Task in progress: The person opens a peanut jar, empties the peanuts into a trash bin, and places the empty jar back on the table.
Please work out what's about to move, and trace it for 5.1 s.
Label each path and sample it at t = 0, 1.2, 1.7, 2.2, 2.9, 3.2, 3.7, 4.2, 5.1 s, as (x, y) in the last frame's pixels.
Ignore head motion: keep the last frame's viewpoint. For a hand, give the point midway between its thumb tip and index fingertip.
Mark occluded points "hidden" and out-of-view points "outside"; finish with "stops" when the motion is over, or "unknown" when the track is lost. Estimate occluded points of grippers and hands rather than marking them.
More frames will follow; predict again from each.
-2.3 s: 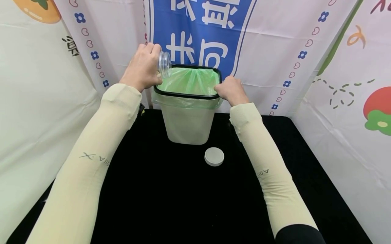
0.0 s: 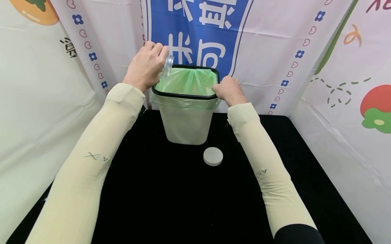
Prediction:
clear plastic jar: (164, 66) (165, 67) (166, 67) (166, 68) (167, 69) (168, 69) (169, 70) (170, 70) (175, 72)
left hand: (155, 59) (155, 56) (155, 55) (155, 56) (156, 56) (156, 56) (159, 57) (162, 58) (168, 59)

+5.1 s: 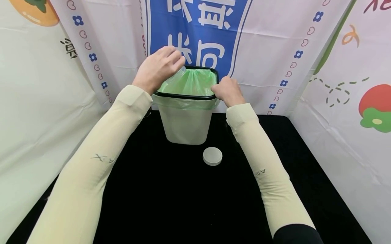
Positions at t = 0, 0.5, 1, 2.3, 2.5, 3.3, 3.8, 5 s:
clear plastic jar: (175, 73) (175, 70) (174, 69) (173, 68) (172, 68) (169, 66) (168, 68) (167, 80)
left hand: (168, 59) (165, 57) (164, 60) (167, 71) (167, 72) (167, 70) (168, 72) (172, 84)

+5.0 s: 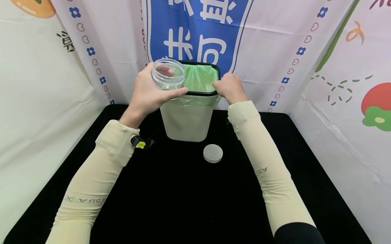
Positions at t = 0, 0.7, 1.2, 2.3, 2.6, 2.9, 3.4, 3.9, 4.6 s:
clear plastic jar: (168, 75) (173, 94) (178, 107) (185, 131) (185, 136) (186, 139) (186, 142) (185, 144) (186, 147)
left hand: (173, 80) (177, 96) (181, 109) (186, 134) (187, 137) (187, 140) (186, 142) (185, 145) (185, 147)

